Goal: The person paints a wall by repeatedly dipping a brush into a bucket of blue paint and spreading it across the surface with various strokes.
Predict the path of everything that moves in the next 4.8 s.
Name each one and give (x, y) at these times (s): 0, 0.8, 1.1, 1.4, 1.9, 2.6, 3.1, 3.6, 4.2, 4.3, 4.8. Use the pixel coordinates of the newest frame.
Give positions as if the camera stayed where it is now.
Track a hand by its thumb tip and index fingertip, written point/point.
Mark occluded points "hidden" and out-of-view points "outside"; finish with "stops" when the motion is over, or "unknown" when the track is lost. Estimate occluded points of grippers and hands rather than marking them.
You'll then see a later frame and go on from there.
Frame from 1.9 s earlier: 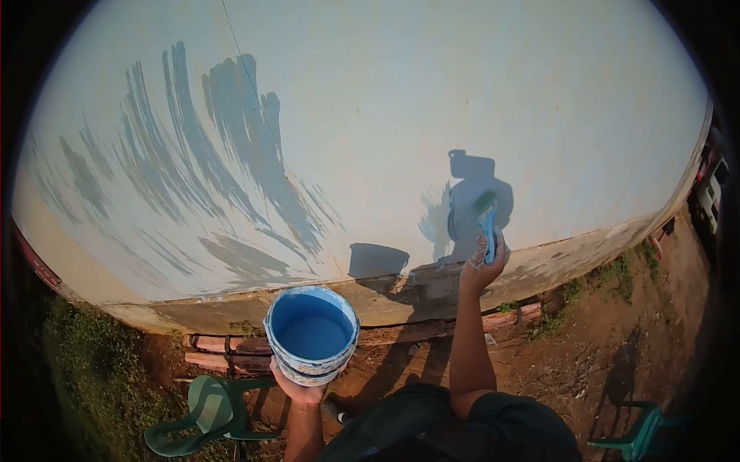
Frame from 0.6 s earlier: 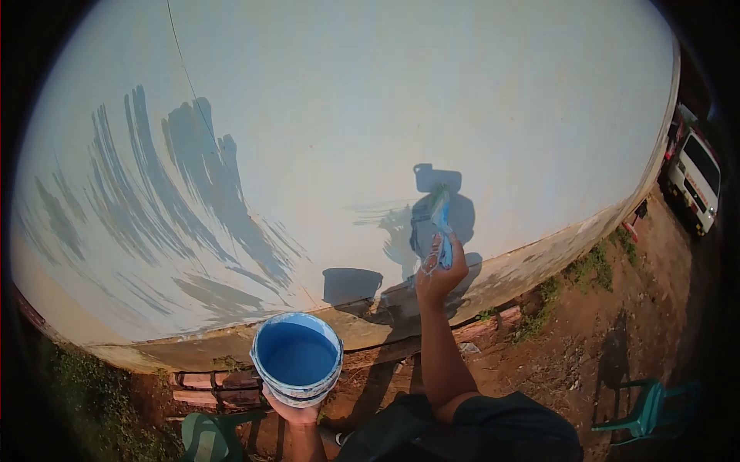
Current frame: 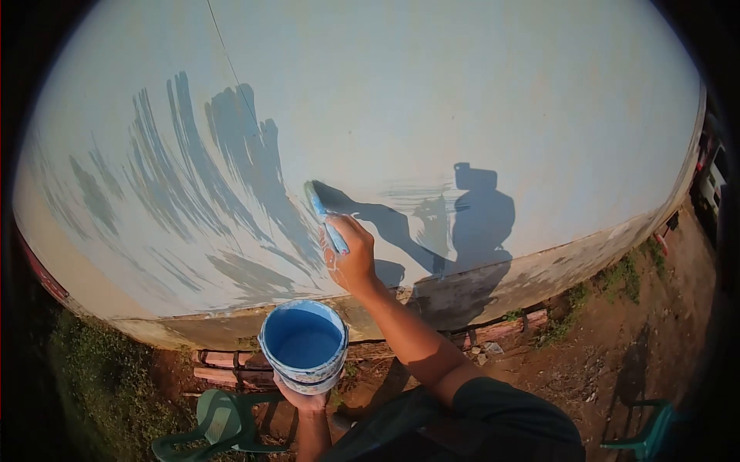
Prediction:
paint bucket: (304, 345) (300, 332) (293, 321) (283, 314) (283, 322) (293, 319) (283, 321) (286, 335) (282, 336) (282, 336) (296, 330)
blue-handled paintbrush: (323, 214) (333, 225) (434, 214) (271, 261) (377, 239) (392, 229) (404, 245) (358, 261) (333, 246) (341, 277) (363, 223)
left hand: (273, 367)/(291, 342) (261, 349)/(282, 328) (254, 332)/(274, 314) (249, 315)/(269, 304) (252, 322)/(272, 312) (263, 336)/(284, 317) (256, 338)/(275, 317) (256, 354)/(274, 333) (255, 356)/(270, 336) (255, 356)/(270, 336) (261, 349)/(277, 330)
right hand: (335, 234)/(336, 215) (344, 249)/(343, 233) (426, 225)/(433, 221) (278, 273)/(279, 262) (372, 248)/(379, 245) (387, 242)/(394, 234) (405, 260)/(411, 252) (368, 282)/(360, 270) (340, 271)/(332, 264) (349, 296)/(340, 288) (367, 255)/(358, 246)

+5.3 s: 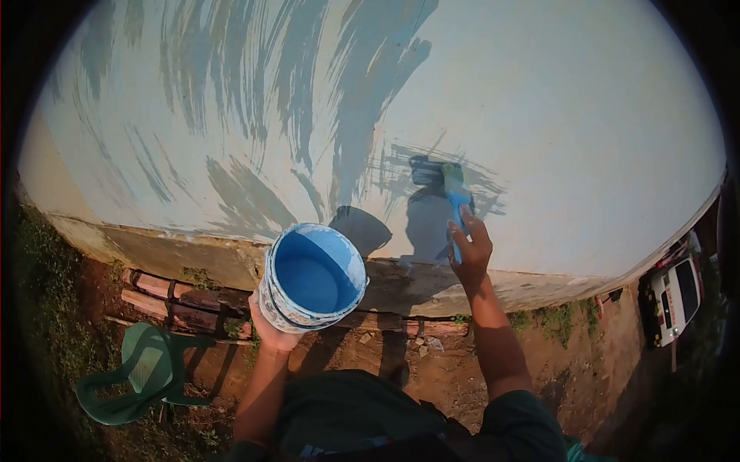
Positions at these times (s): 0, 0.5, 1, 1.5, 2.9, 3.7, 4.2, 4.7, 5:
paint bucket: (312, 278) (314, 270) (367, 289) (385, 300) (393, 355) (386, 348) (378, 354) (377, 349) (377, 345)
blue-handled paintbrush: (458, 203) (403, 262) (461, 232) (508, 250) (478, 339) (431, 231) (431, 238) (434, 246) (437, 265)
left hand: (257, 288)/(286, 269) (269, 286)/(299, 263) (334, 317)/(354, 286) (327, 330)/(341, 295) (337, 382)/(355, 348) (336, 376)/(350, 346) (333, 385)/(340, 354) unknown
right hand: (453, 236)/(452, 224) (410, 273)/(408, 268) (458, 252)/(460, 244) (521, 251)/(518, 240) (485, 348)/(493, 337) (440, 248)/(439, 238) (445, 251)/(440, 245) (444, 260)/(442, 252) (448, 273)/(445, 268)

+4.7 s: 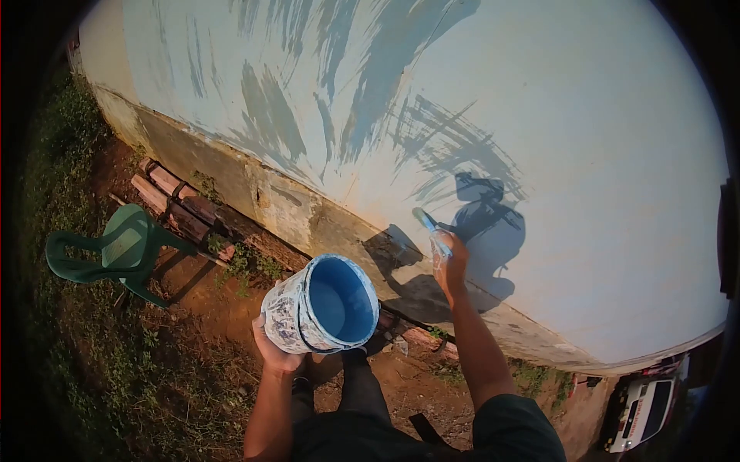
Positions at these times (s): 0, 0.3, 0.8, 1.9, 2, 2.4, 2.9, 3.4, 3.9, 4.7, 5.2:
paint bucket: (321, 304) (323, 301) (327, 305) (276, 295) (270, 298) (258, 301) (264, 299) (293, 278) (330, 284) (340, 295) (317, 290)
blue-handled paintbrush: (431, 229) (426, 250) (432, 254) (343, 287) (332, 290) (300, 290) (309, 298) (331, 299) (386, 319) (422, 239) (389, 208)
right hand: (436, 248)/(437, 239) (434, 264)/(433, 257) (433, 272)/(435, 263) (347, 290)/(358, 275) (333, 293)/(345, 276) (298, 297)/(307, 281) (309, 305)/(311, 288) (353, 327)/(340, 323) (408, 346)/(405, 325) (445, 252)/(446, 248) (386, 231)/(388, 227)

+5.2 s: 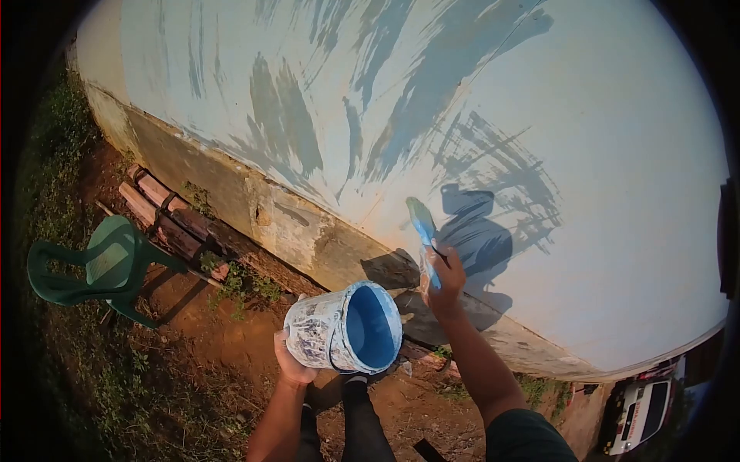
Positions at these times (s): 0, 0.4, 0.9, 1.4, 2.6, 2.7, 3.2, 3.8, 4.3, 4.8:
paint bucket: (343, 328) (328, 335) (326, 333) (318, 335) (313, 328) (311, 328) (304, 325) (304, 330) (322, 333) (336, 336)
blue-handled paintbrush: (425, 236) (408, 246) (407, 250) (408, 247) (370, 229) (379, 236) (376, 240) (380, 244) (408, 258) (395, 254)
left hand: (284, 327)/(307, 300) (271, 334)/(289, 305) (271, 334)/(290, 307) (264, 339)/(281, 312) (261, 336)/(277, 309) (260, 337)/(277, 309) (255, 338)/(270, 311) (255, 343)/(269, 315) (272, 343)/(287, 316) (288, 351)/(298, 322)
right hand: (421, 262)/(424, 256) (412, 264)/(413, 254) (414, 268)/(412, 259) (408, 266)/(409, 257) (383, 246)/(378, 231) (388, 246)/(379, 233) (382, 247)/(373, 235) (385, 251)/(378, 240) (411, 263)/(403, 252) (405, 271)/(400, 258)

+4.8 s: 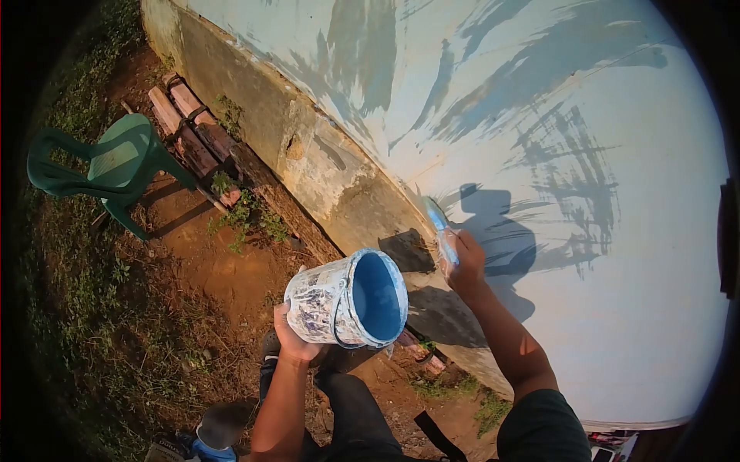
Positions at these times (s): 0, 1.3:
paint bucket: (347, 299) (394, 314)
blue-handled paintbrush: (441, 226) (563, 386)
left hand: (287, 301)/(307, 271) (244, 326)/(308, 233)
right hand: (444, 248)/(445, 232) (561, 400)/(575, 376)

